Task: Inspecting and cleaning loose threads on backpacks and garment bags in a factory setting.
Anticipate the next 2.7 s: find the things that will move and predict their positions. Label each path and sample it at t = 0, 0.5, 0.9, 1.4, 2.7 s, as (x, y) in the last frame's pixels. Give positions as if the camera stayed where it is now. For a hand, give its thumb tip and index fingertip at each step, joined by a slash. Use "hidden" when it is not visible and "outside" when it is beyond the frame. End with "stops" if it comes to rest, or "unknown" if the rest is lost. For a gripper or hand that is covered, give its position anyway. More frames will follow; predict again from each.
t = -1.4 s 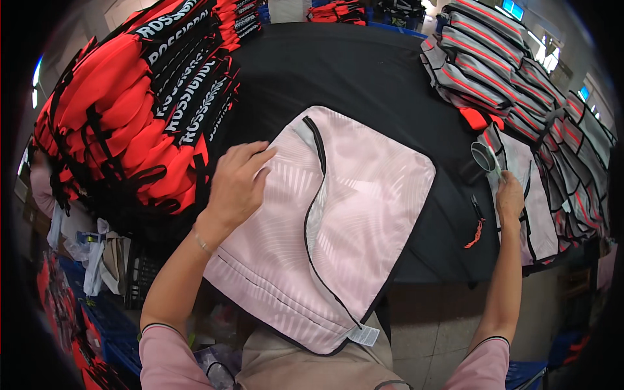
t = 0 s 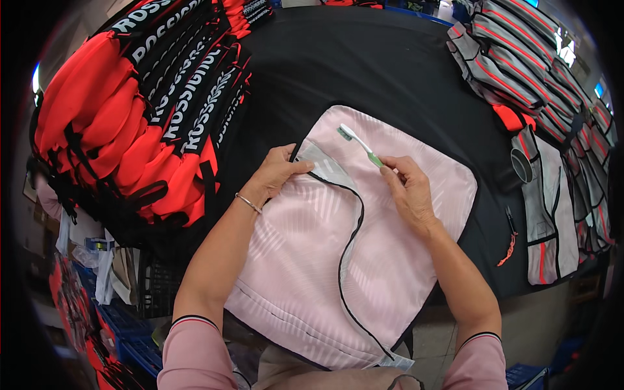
pink garment bag with black trim: (349, 239) (351, 236) (368, 247) (367, 254) (358, 259)
green and white toothbrush: (369, 152) (335, 152) (369, 212) (382, 268) (398, 332)
left hand: (313, 166)/(312, 152) (318, 169)/(319, 157) (305, 190)/(304, 174) (346, 224)/(375, 204) (331, 297)/(338, 301)
right hand: (385, 169)/(382, 160) (350, 166)/(350, 160) (390, 237)/(387, 229) (399, 297)/(397, 281) (421, 356)/(415, 342)

